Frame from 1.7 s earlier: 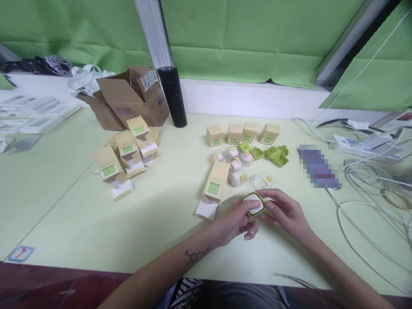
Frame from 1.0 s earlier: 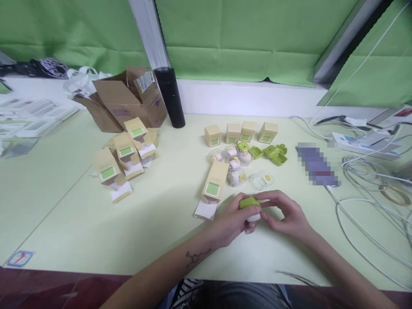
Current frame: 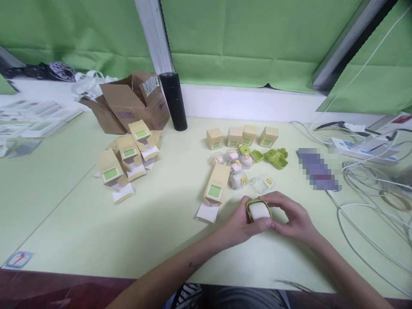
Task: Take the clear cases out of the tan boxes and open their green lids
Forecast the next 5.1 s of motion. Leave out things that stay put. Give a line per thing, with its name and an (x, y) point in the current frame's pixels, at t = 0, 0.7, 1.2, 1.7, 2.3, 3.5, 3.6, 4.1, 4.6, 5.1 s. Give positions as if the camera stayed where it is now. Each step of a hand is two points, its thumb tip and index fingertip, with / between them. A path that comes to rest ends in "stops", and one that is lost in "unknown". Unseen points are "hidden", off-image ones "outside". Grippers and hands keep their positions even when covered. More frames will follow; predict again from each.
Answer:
green lid: (257, 204) (283, 182) (272, 174) (277, 178) (274, 188) hidden hidden hidden hidden hidden
white rounded cube: (259, 211) (272, 180) hidden hidden hidden hidden hidden hidden hidden hidden
clear plastic case: (263, 184) (263, 184) (263, 184) (263, 184) (266, 193) hidden hidden hidden hidden hidden
tan box with green label: (217, 185) (217, 185) (216, 182) (216, 178) (218, 183) (242, 203) (235, 197) (230, 195) (235, 200) (239, 201)
right hand: (265, 221)/(260, 201) (269, 193)/(274, 175) (273, 185)/(261, 169) (271, 186)/(267, 174) (274, 202)/(262, 182) (265, 187)/(246, 184) (261, 210)/(248, 177) (243, 217)/(244, 202) (244, 220)/(245, 198) (241, 217)/(245, 189)

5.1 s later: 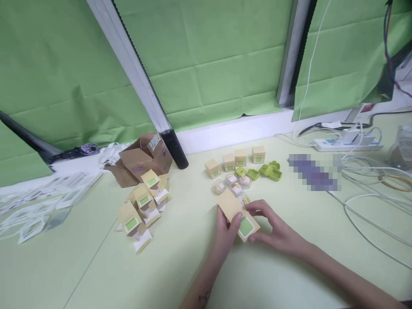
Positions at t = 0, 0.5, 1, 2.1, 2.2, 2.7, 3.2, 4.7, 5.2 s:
tan box with green label: (242, 221) (248, 218) (250, 222) (202, 173) (203, 173) stops
white rounded cube: (241, 200) (241, 200) (241, 200) (241, 200) (241, 200) (237, 206) (237, 206) (258, 208) (258, 208)
green lid: (266, 171) (266, 171) (266, 171) (266, 171) (266, 171) (266, 171) (266, 171) (251, 179) (244, 201)
left hand: (238, 212)/(232, 203) (256, 231)/(243, 210) (258, 236)/(244, 209) (208, 175)/(195, 167) (210, 179)/(201, 173) (243, 213)/(236, 197) (237, 216)/(238, 197) (239, 199)/(246, 192) (244, 203)/(249, 201)
right hand: (249, 236)/(245, 208) (251, 214)/(246, 208) (250, 210)/(247, 213) (264, 185)/(254, 181) (260, 185)/(251, 184) (244, 201)/(242, 202) (247, 189)/(244, 202) (253, 186)/(250, 174) (263, 193)/(260, 195)

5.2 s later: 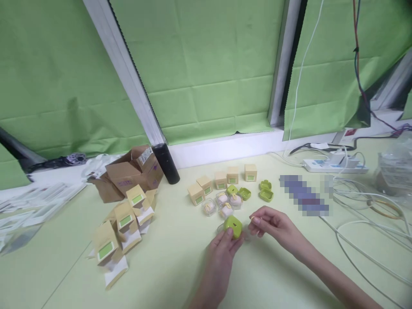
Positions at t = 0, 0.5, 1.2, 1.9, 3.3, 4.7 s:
white rounded cube: (248, 233) hidden hidden hidden (238, 226) (232, 238)
green lid: (233, 227) (242, 235) (242, 240) (245, 250) (254, 229) (247, 236)
left hand: (233, 230)/(239, 227) (238, 233)/(248, 231) (242, 238)/(250, 233) (250, 248)/(253, 247) (245, 232)/(235, 228) (245, 234)/(245, 239)
right hand: (253, 219)/(250, 220) (248, 230)/(247, 234) (251, 239)/(251, 238) (249, 268)/(238, 240) (255, 243)/(250, 217) (250, 249)/(243, 225)

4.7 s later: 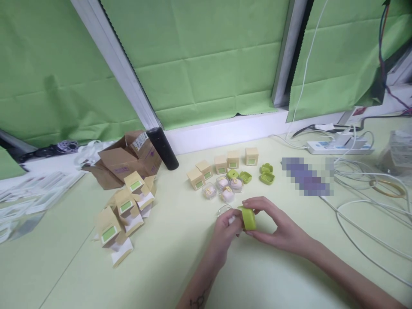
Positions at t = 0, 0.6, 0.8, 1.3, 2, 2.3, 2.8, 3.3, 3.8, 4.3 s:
white rounded cube: (232, 221) (231, 221) (231, 222) (226, 220) (235, 225) (236, 228) (232, 223) (234, 222) (233, 219) (239, 225)
left hand: (246, 217)/(245, 221) (244, 217)/(245, 220) (244, 218)/(245, 222) (240, 216)/(238, 220) (251, 224)/(245, 219) (249, 222)/(248, 215) (243, 214)/(243, 211) (247, 216)/(246, 212) (242, 214)/(242, 209) (242, 212)/(245, 210)
right hand: (251, 231)/(243, 209) (248, 231)/(241, 212) (247, 235)/(240, 212) (251, 218)/(246, 218) (263, 216)/(260, 215) (255, 216)/(261, 216) (254, 214)/(251, 216) (254, 215)/(251, 220) stops

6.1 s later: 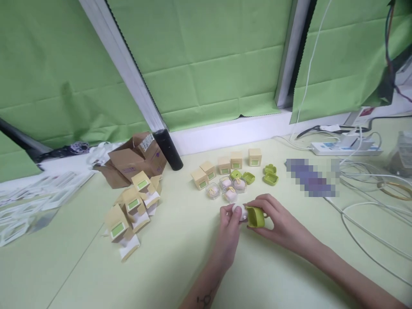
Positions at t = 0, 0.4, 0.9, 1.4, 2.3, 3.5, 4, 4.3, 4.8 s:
clear plastic case: (227, 212) (227, 212) (227, 212) (227, 212) (227, 212) (235, 219) (240, 230) (243, 226) hidden
white rounded cube: (239, 212) (245, 217) (254, 226) (252, 228) (246, 226) hidden hidden hidden hidden
green lid: (255, 217) (257, 221) (262, 230) (258, 228) (247, 217) (247, 214) (243, 226) (244, 220) (255, 225)
left hand: (237, 206)/(238, 209) (250, 218)/(242, 212) (251, 218)/(263, 220) unknown
right hand: (254, 224)/(249, 207) (255, 224)/(246, 207) (258, 230)/(252, 221) (257, 239)/(251, 221) (252, 233)/(253, 234) (246, 224)/(238, 204) (243, 235)/(229, 222) (243, 232)/(233, 218) (260, 238)/(245, 223)

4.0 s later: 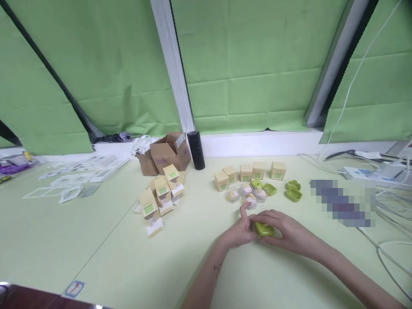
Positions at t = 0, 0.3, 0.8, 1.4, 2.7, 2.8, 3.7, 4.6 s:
green lid: (265, 228) (265, 225) (275, 233) (275, 234) hidden hidden hidden hidden
tan box with green label: (172, 174) (172, 174) (172, 174) (180, 171) (278, 246) (277, 244) (254, 218) (267, 225)
left hand: (260, 239)/(253, 202) (240, 209)/(243, 192) (244, 165)/(241, 160) (186, 176)/(179, 162) (276, 233)/(268, 220) (275, 231)/(269, 218) (246, 209)/(246, 204) (260, 214)/(257, 204)
right hand: (264, 237)/(251, 222) (263, 235)/(254, 220) (280, 245)/(265, 228) (279, 245)/(264, 228) (282, 213)/(283, 220) (280, 216)/(280, 220) (266, 258)/(256, 245) (271, 243)/(271, 226)

